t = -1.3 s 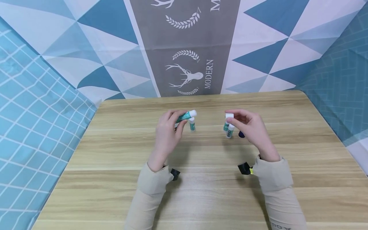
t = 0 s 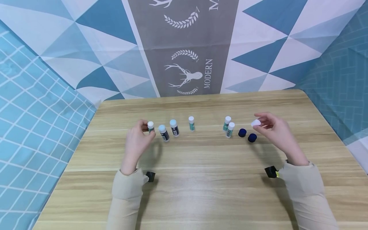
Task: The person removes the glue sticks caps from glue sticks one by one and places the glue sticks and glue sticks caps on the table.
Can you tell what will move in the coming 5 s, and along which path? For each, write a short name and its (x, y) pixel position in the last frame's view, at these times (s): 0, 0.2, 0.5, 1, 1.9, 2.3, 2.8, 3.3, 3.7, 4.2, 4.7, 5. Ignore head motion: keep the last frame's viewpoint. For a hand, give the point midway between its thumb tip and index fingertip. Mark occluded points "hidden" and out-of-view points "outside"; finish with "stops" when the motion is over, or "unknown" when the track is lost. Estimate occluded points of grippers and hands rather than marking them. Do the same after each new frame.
teal glue stick: (151, 128) (151, 130) (152, 134) (154, 140) stops
white glue stick cap: (256, 123) (257, 126) (259, 130) (264, 139) (263, 142) stops
left hand: (147, 129) (147, 131) (148, 136) (149, 141) (149, 141) (150, 139) (153, 130) (167, 126) (186, 130) (189, 127) stops
right hand: (252, 121) (255, 125) (256, 131) (260, 141) (260, 144) (259, 144) (255, 135) (236, 122) (213, 121) (198, 121) (191, 118) (189, 120)

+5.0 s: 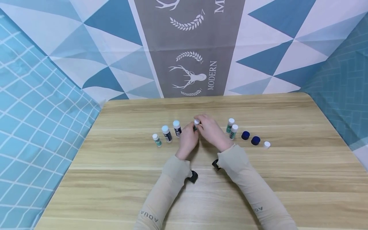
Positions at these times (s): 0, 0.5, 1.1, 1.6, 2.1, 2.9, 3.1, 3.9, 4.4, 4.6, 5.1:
teal glue stick: (195, 127) (198, 128) (199, 127) (195, 122) (198, 123) (199, 124) (199, 125) (198, 125) (198, 129) (198, 128) (188, 127)
white glue stick cap: (197, 121) (201, 123) (208, 122) (207, 121) (210, 123) (212, 124) (212, 124) (212, 125) (214, 127) (217, 126) (227, 123)
right hand: (193, 121) (196, 122) (205, 121) (204, 121) (204, 124) (206, 124) (205, 124) (205, 125) (206, 128) (210, 127) (220, 124)

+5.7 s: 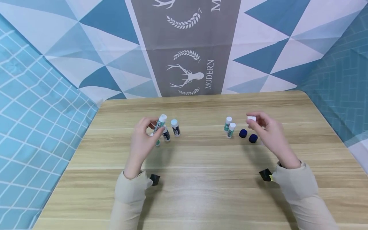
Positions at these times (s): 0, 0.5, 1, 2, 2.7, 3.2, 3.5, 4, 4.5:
teal glue stick: (160, 125) (149, 129) (144, 138) (146, 144) stops
white glue stick cap: (251, 119) (266, 123) (275, 136) (274, 145) stops
left hand: (158, 124) (145, 132) (140, 140) (140, 144) (141, 144) (143, 139) (144, 134) (153, 127) (182, 128)
right hand: (245, 118) (261, 123) (270, 137) (270, 148) (268, 148) (267, 146) (265, 140) (249, 130) (231, 126)

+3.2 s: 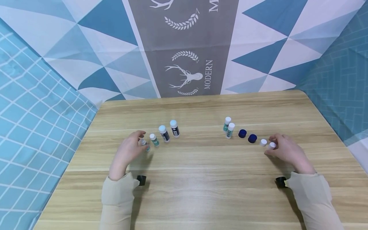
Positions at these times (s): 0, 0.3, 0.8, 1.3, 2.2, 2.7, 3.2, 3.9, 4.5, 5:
teal glue stick: (229, 133) (229, 133) (229, 133) (229, 133) (227, 135) (218, 137) (210, 134) (205, 129) stops
white glue stick cap: (231, 126) (231, 126) (231, 126) (231, 126) (229, 128) (221, 130) (217, 129) (214, 128) (216, 127) (222, 124)
left hand: (142, 140) (143, 135) (151, 128) (180, 128) (206, 138) (210, 137) (209, 135) (204, 129) (203, 130) (200, 129)
right hand: (266, 146) (264, 140) (248, 130) (230, 126) (226, 127) (217, 130) (213, 129) (211, 127) (213, 127) (218, 124)

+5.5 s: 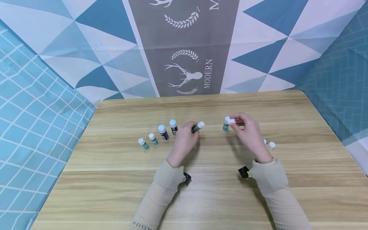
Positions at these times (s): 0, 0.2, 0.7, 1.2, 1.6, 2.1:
teal glue stick: (198, 127) (197, 127) (195, 129) (192, 129) stops
white glue stick cap: (232, 121) (233, 122) (235, 127) (233, 129) (232, 132) (232, 133)
right hand: (228, 121) (231, 121) (232, 126) (230, 129) stops

